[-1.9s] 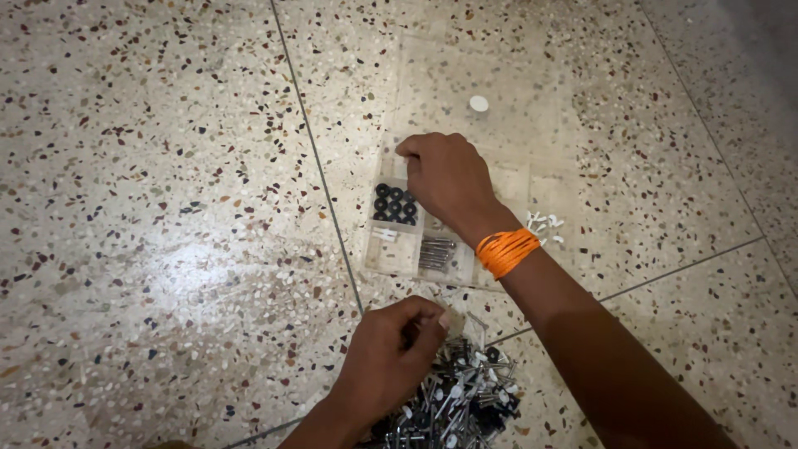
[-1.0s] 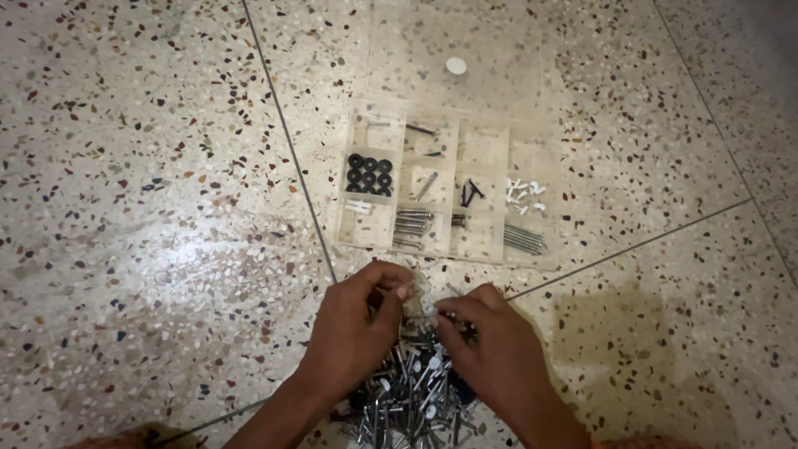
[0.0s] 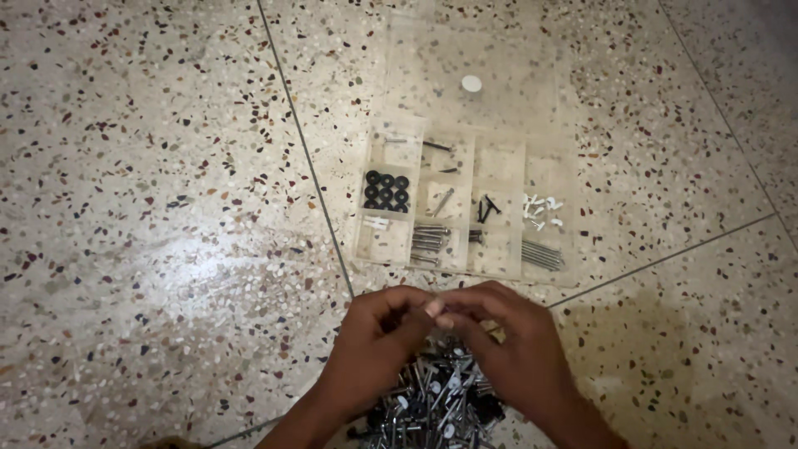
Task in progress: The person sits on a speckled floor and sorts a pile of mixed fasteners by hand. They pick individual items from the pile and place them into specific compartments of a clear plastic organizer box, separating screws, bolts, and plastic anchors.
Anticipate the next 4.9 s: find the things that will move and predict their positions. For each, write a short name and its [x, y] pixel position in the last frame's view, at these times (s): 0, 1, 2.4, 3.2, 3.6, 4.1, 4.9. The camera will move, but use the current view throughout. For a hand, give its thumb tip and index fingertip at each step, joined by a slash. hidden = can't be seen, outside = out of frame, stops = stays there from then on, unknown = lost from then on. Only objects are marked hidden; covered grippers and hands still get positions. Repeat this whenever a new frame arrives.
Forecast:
small thin brassy screw: [438, 313] hidden [378, 147] stops
tiny silver screw: hidden hidden hidden [454, 337] [423, 291] [403, 275] [372, 249]
left hand: [434, 311]/[444, 317] [438, 302]/[446, 311] [422, 309]/[421, 295] [453, 344]/[453, 344] [421, 303]/[423, 304] [366, 242]/[360, 239] [391, 334]/[382, 331]
right hand: [447, 321]/[444, 302] [386, 133]/[396, 135] [500, 380]/[495, 359] [465, 354]/[464, 345] [462, 354]/[464, 337] [458, 359]/[456, 347] [458, 362]/[455, 350]

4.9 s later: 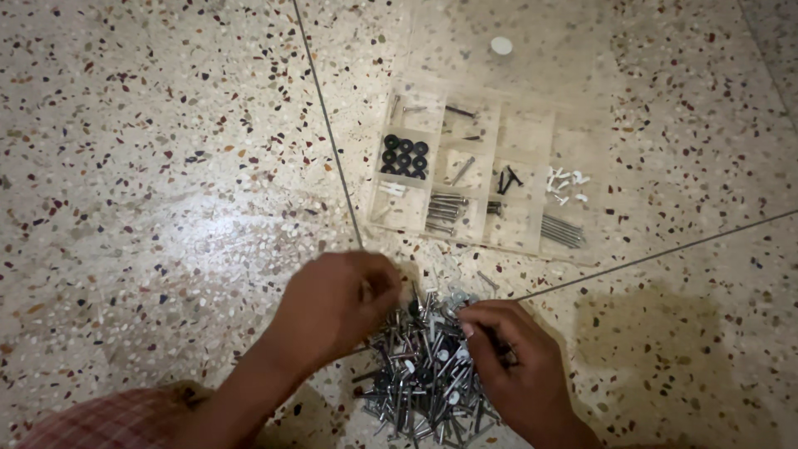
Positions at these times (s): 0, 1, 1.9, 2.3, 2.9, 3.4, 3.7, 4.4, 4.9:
white plastic anchor: hidden hidden hidden hidden [439, 284] [410, 197] hidden hidden hidden
left hand: [403, 297]/[394, 293] [399, 302]/[406, 293] [393, 304]/[400, 290] [390, 306]/[396, 284] [435, 290]/[434, 282] [410, 254]/[418, 260] [418, 267]/[427, 271] stops
right hand: [468, 330]/[466, 318] [464, 323]/[461, 311] [452, 321]/[450, 308] [451, 316]/[451, 307] [447, 301]/[441, 278] [417, 205]/[417, 195] [389, 187]/[386, 184] [409, 211]/[395, 193] [410, 206]/[404, 198]

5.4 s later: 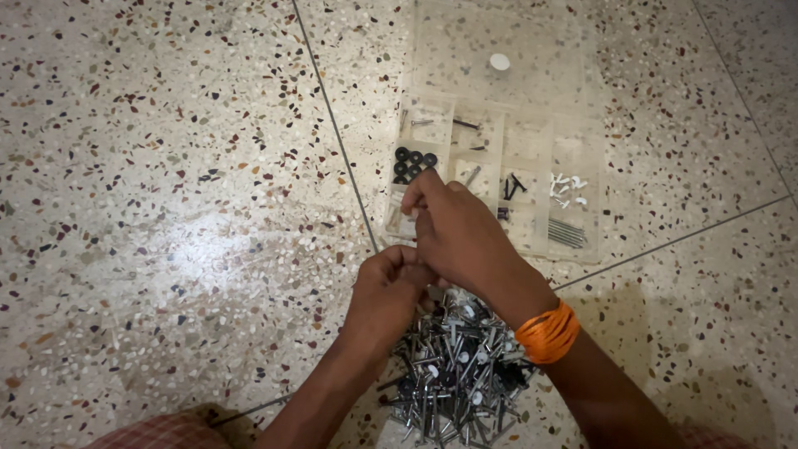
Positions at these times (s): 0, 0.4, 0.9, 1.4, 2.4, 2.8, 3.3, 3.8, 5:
long silver screw: hidden hidden hidden hidden hidden hidden hidden [467, 279] [471, 209]
left hand: [428, 269]/[436, 273] [425, 268]/[434, 273] [430, 267]/[438, 271] [431, 265]/[438, 271] [430, 265]/[425, 256] [459, 300]/[442, 289] [444, 299]/[434, 292] [460, 293]/[462, 293] [460, 272]/[466, 269]
right hand: [425, 216]/[419, 211] [396, 223]/[400, 202] [399, 222]/[412, 199] [405, 208]/[405, 194] [476, 330]/[478, 328] [518, 367]/[514, 356] [490, 310]/[486, 295] [473, 302]/[467, 267] [487, 228]/[486, 223]

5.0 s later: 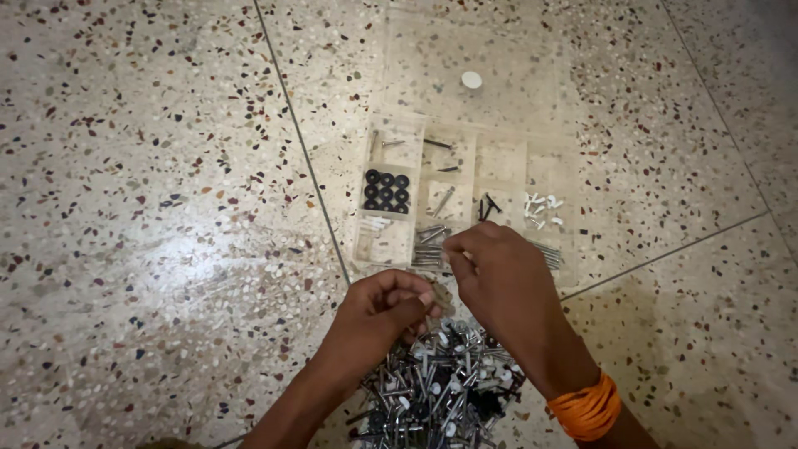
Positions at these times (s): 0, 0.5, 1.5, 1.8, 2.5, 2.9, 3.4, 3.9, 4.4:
left hand: [425, 300]/[432, 295] [426, 298]/[433, 297] [429, 300]/[434, 301] [430, 303]/[439, 299] [420, 285]/[426, 287] [382, 301]/[378, 295] [416, 359]/[425, 339] [437, 345]/[434, 335] [440, 352]/[436, 342]
right hand: [450, 255]/[451, 249] [457, 240]/[451, 230] [452, 246]/[441, 235] [462, 241]/[456, 231] [451, 250]/[445, 230] [477, 336]/[466, 310] [458, 393]/[457, 358] [455, 405]/[454, 376] [468, 411]/[466, 388]

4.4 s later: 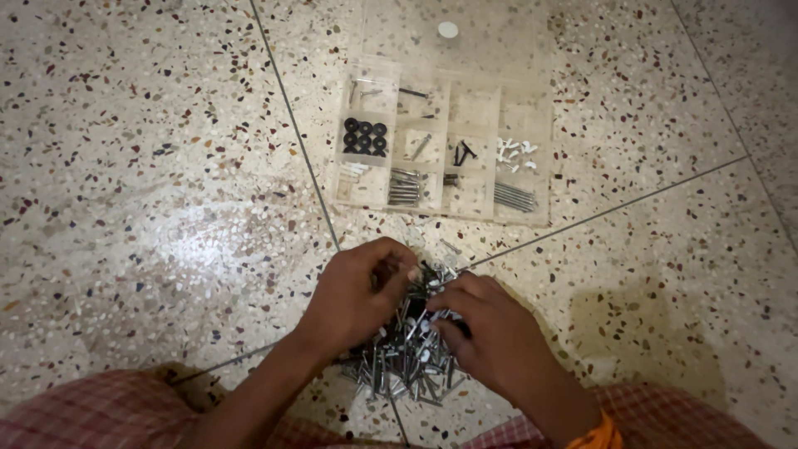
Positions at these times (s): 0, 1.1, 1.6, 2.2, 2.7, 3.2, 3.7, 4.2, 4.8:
short silver screw: hidden [423, 286] [405, 256] hidden hidden [355, 181] stops
silver screw: hidden hidden hidden hidden hidden hidden hidden [417, 269] [411, 234]
left hand: [410, 274]/[408, 266] [416, 304]/[420, 287] [395, 262]/[402, 254] [345, 216]/[347, 214] [346, 217]/[350, 215] [361, 230]/[365, 223] [395, 252]/[394, 255] [409, 269]/[415, 260] [392, 230]/[402, 228]
right hand: [437, 328]/[436, 309] [432, 305]/[425, 295] [410, 270]/[406, 257] [348, 186]/[348, 180] [344, 180]/[355, 177] [375, 335]/[379, 285] [388, 324]/[396, 303] [430, 265]/[427, 261] [415, 237]/[408, 225]

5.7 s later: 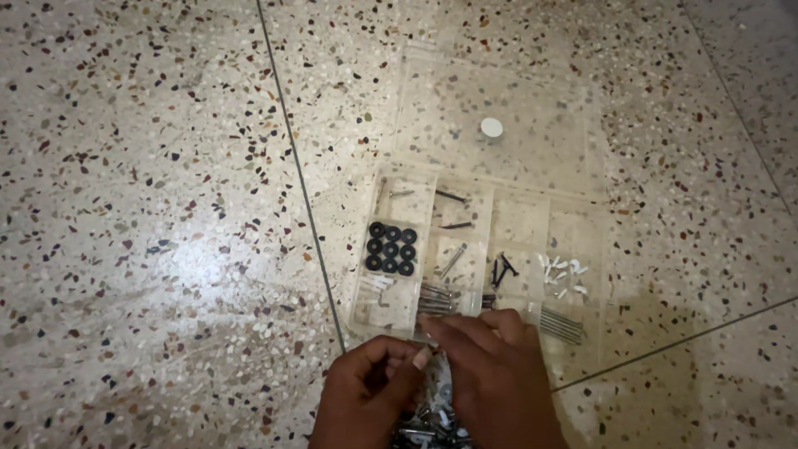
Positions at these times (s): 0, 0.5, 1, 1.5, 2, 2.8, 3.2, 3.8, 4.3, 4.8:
silver screw: hidden hidden hidden hidden hidden [417, 435] [422, 408] [431, 365] [426, 362] [452, 316]
left hand: [424, 361]/[424, 369] [421, 358]/[423, 366] [423, 358]/[425, 360] [421, 359]/[425, 361] [422, 360]/[425, 364] [385, 345]/[390, 364] [398, 363]/[401, 365] [407, 376]/[414, 372] [412, 376]/[420, 370] [428, 383]/[433, 377]
right hand: [455, 352]/[427, 318] [446, 355]/[440, 305] [450, 354]/[460, 300] [447, 350]/[465, 298] [451, 347]/[461, 296] outside/[428, 426] outside/[425, 438] [432, 381]/[430, 351] [423, 379]/[419, 362] [469, 326]/[473, 313]

